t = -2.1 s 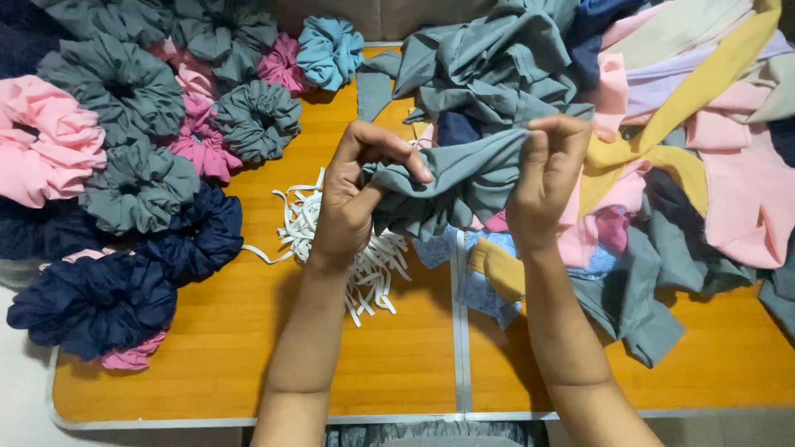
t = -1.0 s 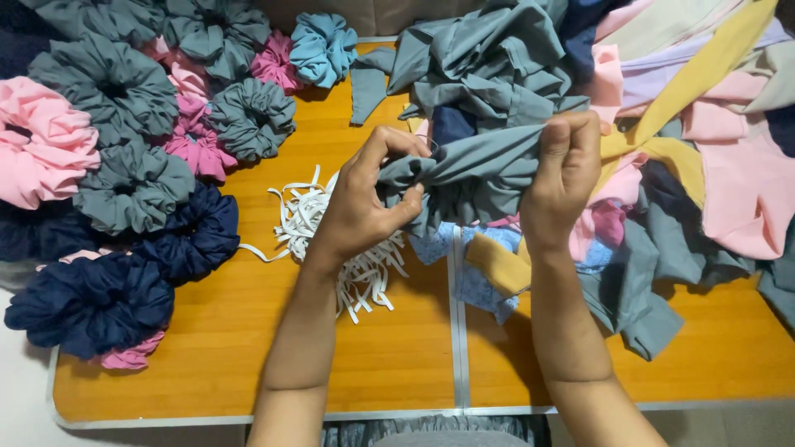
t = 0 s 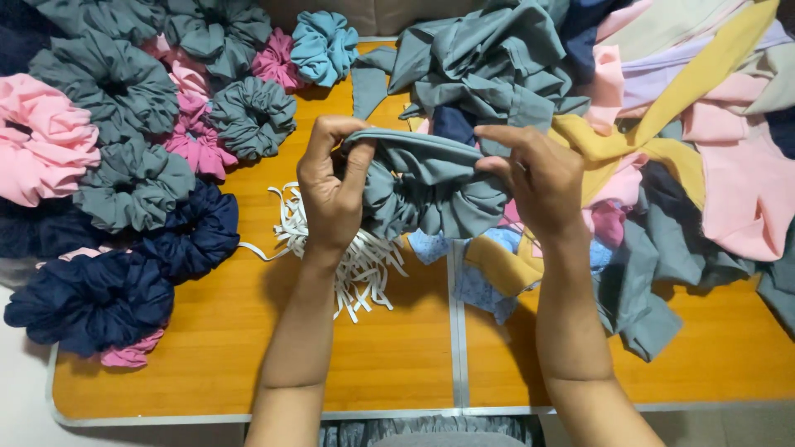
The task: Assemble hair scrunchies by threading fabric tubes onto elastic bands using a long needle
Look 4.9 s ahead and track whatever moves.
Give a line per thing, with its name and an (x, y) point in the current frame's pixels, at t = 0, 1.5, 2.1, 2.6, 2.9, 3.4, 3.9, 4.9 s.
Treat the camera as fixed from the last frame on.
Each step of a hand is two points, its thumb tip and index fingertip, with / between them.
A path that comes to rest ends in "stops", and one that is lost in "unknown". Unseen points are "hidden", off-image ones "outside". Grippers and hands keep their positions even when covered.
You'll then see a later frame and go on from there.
gray-green fabric scrunchie: (430, 186) (455, 197) (430, 182) (460, 196) (449, 184) (423, 214) (442, 210) (431, 190)
left hand: (364, 137)/(369, 133) (447, 225)/(426, 165) (417, 179)/(428, 168) (423, 186)/(419, 153) (416, 157)/(397, 162) (443, 198)/(415, 171) (451, 218)/(436, 166) (448, 180)/(417, 161)
right hand: (471, 155)/(478, 128) (523, 136)/(519, 135) (495, 158)/(478, 106) (544, 134)/(537, 133) (532, 131)/(524, 125) (443, 196)/(434, 183) (465, 166)/(466, 170) (479, 149)/(483, 149)

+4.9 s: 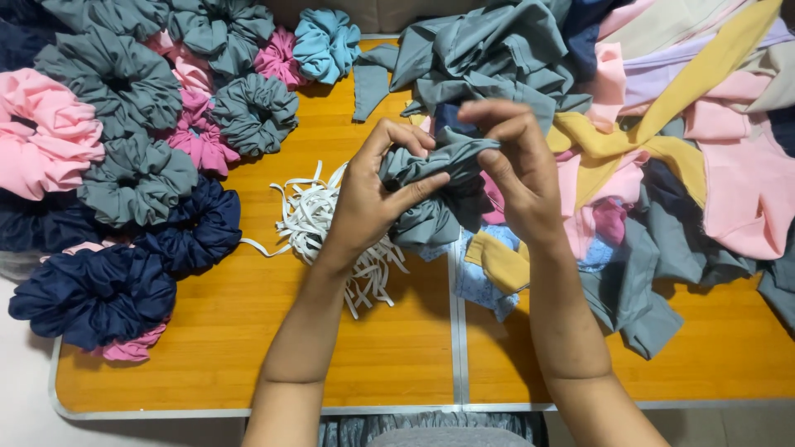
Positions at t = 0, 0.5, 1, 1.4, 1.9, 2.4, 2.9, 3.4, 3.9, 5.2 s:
gray-green fabric scrunchie: (435, 186) (460, 192) (432, 152) (431, 169) (453, 184) (460, 184) (480, 177) (486, 176) (470, 179) (430, 197)
left hand: (452, 176)/(421, 157) (457, 191)/(423, 170) (425, 147)/(423, 143) (423, 144)/(419, 129) (447, 193)/(430, 134) (430, 186)/(414, 143) (461, 171)/(416, 203) (431, 189)/(449, 172) (454, 166)/(445, 143) (411, 166)/(412, 149)
right hand: (483, 146)/(487, 146) (519, 122)/(509, 119) (446, 173)/(455, 111) (456, 151)/(455, 149) (506, 120)/(494, 120) (483, 159)/(485, 127) (516, 138)/(524, 123) (532, 134)/(543, 105) (512, 115)/(523, 96) (459, 189)/(445, 117)

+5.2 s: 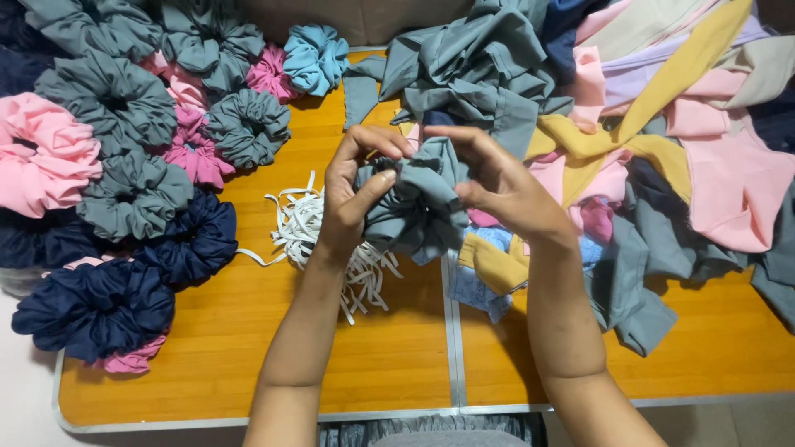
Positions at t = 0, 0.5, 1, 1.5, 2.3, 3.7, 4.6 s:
gray-green fabric scrunchie: (416, 201) (439, 152) (443, 200) (454, 187) (431, 210) (429, 218) (439, 266)
left hand: (396, 172)/(397, 156) (426, 202)/(449, 173) (420, 211)/(413, 185) (436, 193)/(410, 195) (414, 214)/(419, 201) (412, 236)/(416, 245) (410, 223)/(417, 234)
right hand: (443, 192)/(429, 123) (459, 194)/(456, 148) (467, 195)/(465, 153) (468, 166)/(475, 132) (434, 216)/(435, 193) (450, 236)/(444, 239) (446, 260)/(450, 227)

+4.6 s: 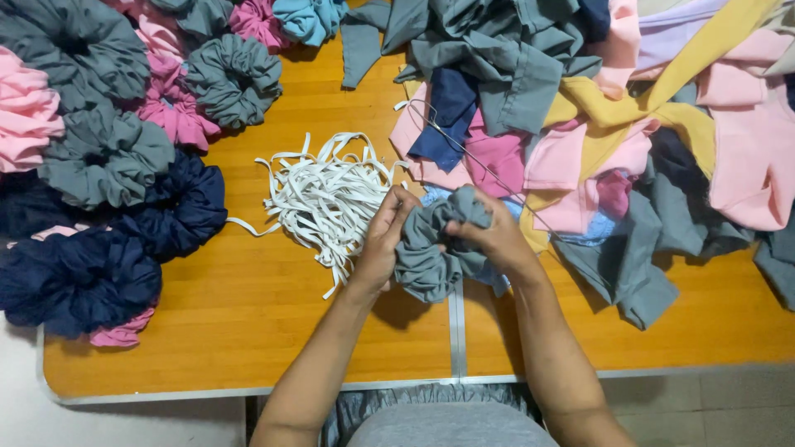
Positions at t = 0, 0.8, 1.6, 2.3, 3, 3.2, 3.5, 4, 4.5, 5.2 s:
gray-green fabric scrunchie: (437, 243) (430, 219) (436, 217) (437, 201) (430, 212) (432, 212) (435, 213) (429, 215) (427, 205) (425, 215)
left hand: (409, 198)/(416, 210) (399, 192)/(411, 210) (426, 227)/(423, 217) (423, 221)/(417, 218) (418, 211)/(413, 209) (426, 216)/(427, 228) (428, 216)/(429, 232) (415, 211)/(410, 212) (417, 217)/(420, 235) (411, 220)/(407, 238)
right hand: (444, 236)/(450, 202) (463, 202)/(476, 195) (456, 215)/(456, 210) (441, 224)/(436, 217) (444, 215)/(442, 212) (450, 216)/(445, 216) (453, 210)/(447, 205) (443, 218)/(444, 220) (441, 218)/(443, 233) (434, 230)/(431, 232)

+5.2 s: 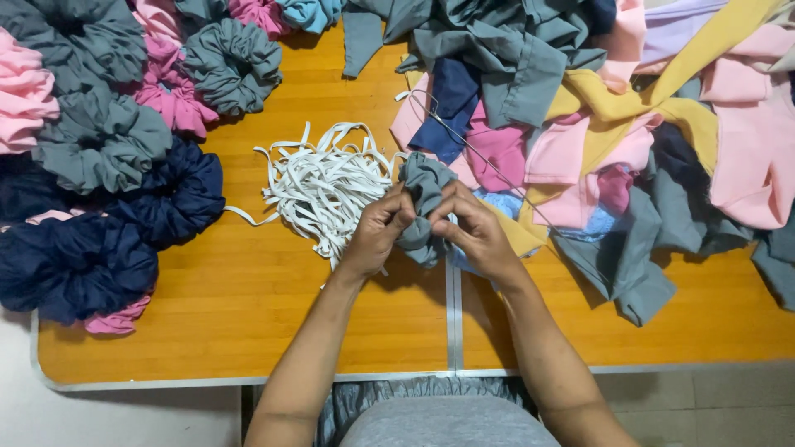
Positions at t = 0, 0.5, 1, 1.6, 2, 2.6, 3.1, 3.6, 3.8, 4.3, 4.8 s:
gray-green fabric scrunchie: (425, 206) (426, 216) (427, 226) (432, 226) (440, 205) (439, 200) (425, 219) (440, 213) (438, 208) (428, 224) (423, 216)
left hand: (411, 211)/(406, 230) (410, 206)/(412, 222) (405, 194)/(409, 200) (423, 202)/(409, 192) (394, 185)/(379, 179) (380, 188)/(366, 184) (428, 209)/(412, 190) (436, 222)/(407, 183) (411, 196)/(401, 183) (430, 207)/(428, 192) (421, 198)/(411, 183)
right hand: (434, 222)/(431, 224) (443, 212)/(437, 213) (418, 235)/(443, 159) (432, 202)/(441, 183) (488, 167)/(501, 143) (506, 170)/(502, 169) (430, 229)/(448, 163) (475, 190)/(471, 179) (488, 182)/(487, 175) (450, 205)/(444, 185) (452, 194)/(453, 186)

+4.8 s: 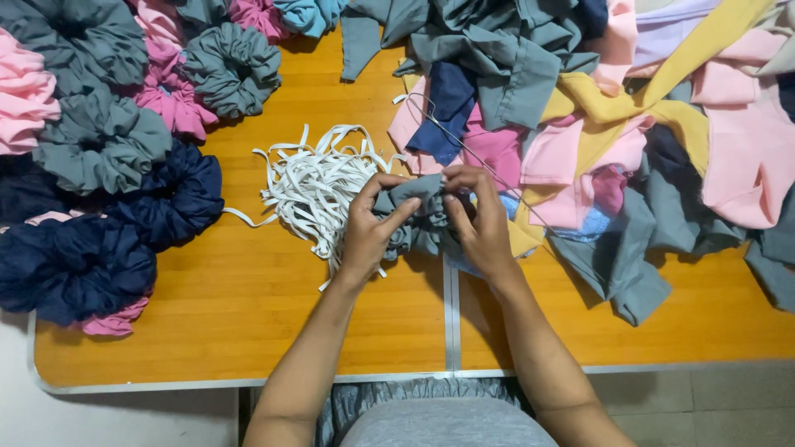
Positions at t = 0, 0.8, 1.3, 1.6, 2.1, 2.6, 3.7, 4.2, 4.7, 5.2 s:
gray-green fabric scrunchie: (420, 216) (423, 221) (420, 230) (420, 230) (409, 234) (416, 225) (420, 233) (442, 233) (422, 233) (427, 237)
left hand: (418, 199)/(408, 183) (440, 214)/(429, 187) (439, 218)/(435, 198) (444, 223)/(438, 201) (433, 214)/(415, 182) (418, 210)/(399, 199) (427, 216)/(416, 193) (436, 260)/(424, 202) (404, 198)/(407, 181) (411, 205)/(424, 193)
right hand: (448, 194)/(449, 187) (439, 213)/(451, 209) (446, 216)/(445, 205) (430, 222)/(444, 203) (419, 250)/(428, 164) (441, 228)/(452, 152) (435, 231)/(462, 165) (468, 199)/(463, 183) (430, 202)/(437, 192) (470, 207)/(442, 166)

